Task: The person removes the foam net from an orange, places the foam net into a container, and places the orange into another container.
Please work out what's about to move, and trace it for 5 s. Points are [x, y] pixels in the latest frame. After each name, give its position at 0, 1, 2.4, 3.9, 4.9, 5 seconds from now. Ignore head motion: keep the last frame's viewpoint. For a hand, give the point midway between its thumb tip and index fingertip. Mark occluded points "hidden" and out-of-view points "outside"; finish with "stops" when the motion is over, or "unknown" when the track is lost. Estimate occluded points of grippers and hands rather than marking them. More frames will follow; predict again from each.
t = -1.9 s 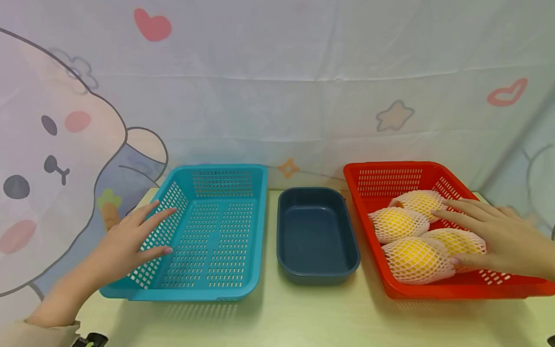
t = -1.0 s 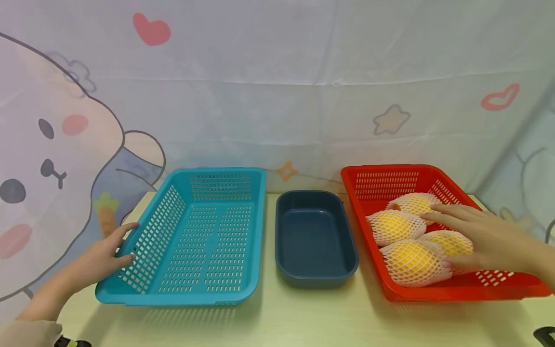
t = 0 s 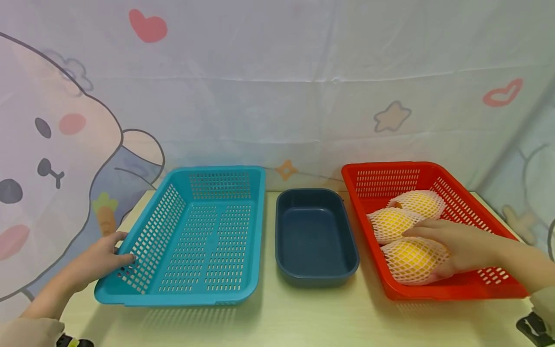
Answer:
yellow-orange fruit: [415, 259] [413, 260] [409, 261] [411, 238] [411, 222] [410, 221]
white foam net: [416, 260] [413, 262] [409, 263] [409, 240] [409, 224] [409, 223]
right hand: [404, 252] [398, 257] [388, 255] [399, 235] [395, 221] [395, 219]

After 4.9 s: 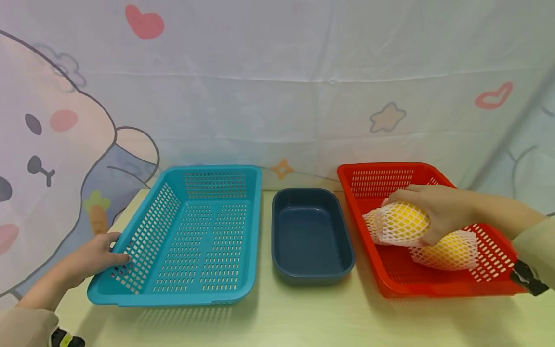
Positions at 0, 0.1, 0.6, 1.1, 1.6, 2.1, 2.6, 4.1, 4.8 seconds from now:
yellow-orange fruit: [407, 223] [407, 222] [402, 215] [399, 210] [391, 208] [376, 207] [363, 208] [347, 203] [343, 203]
white foam net: [405, 225] [405, 224] [400, 217] [396, 212] [389, 210] [373, 209] [360, 209] [345, 205] [341, 205]
left hand: [137, 244] [137, 244] [137, 244] [138, 245] [137, 245] [138, 245] [138, 245] [134, 235] [134, 229]
right hand: [391, 222] [391, 220] [387, 214] [383, 211] [378, 208] [363, 207] [352, 206] [337, 199] [334, 200]

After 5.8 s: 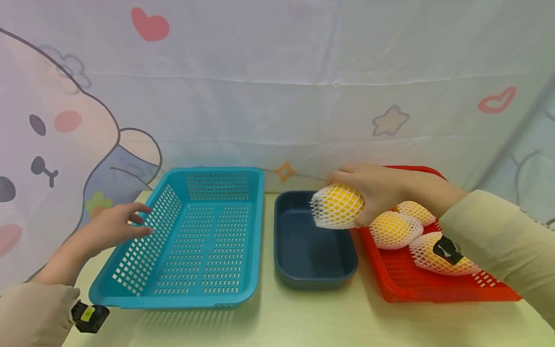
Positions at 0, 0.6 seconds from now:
left hand: [159, 219] [178, 213]

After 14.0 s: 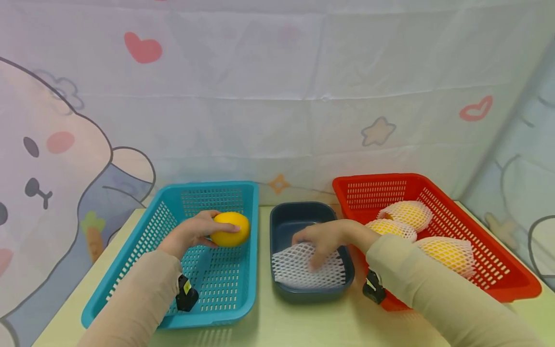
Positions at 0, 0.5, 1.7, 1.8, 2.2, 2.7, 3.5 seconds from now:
yellow-orange fruit: [227, 229] [227, 233] [226, 246] [225, 246] [220, 249] stops
left hand: [236, 220] [235, 223] [234, 236] [233, 236] [230, 238] [229, 236] [222, 222]

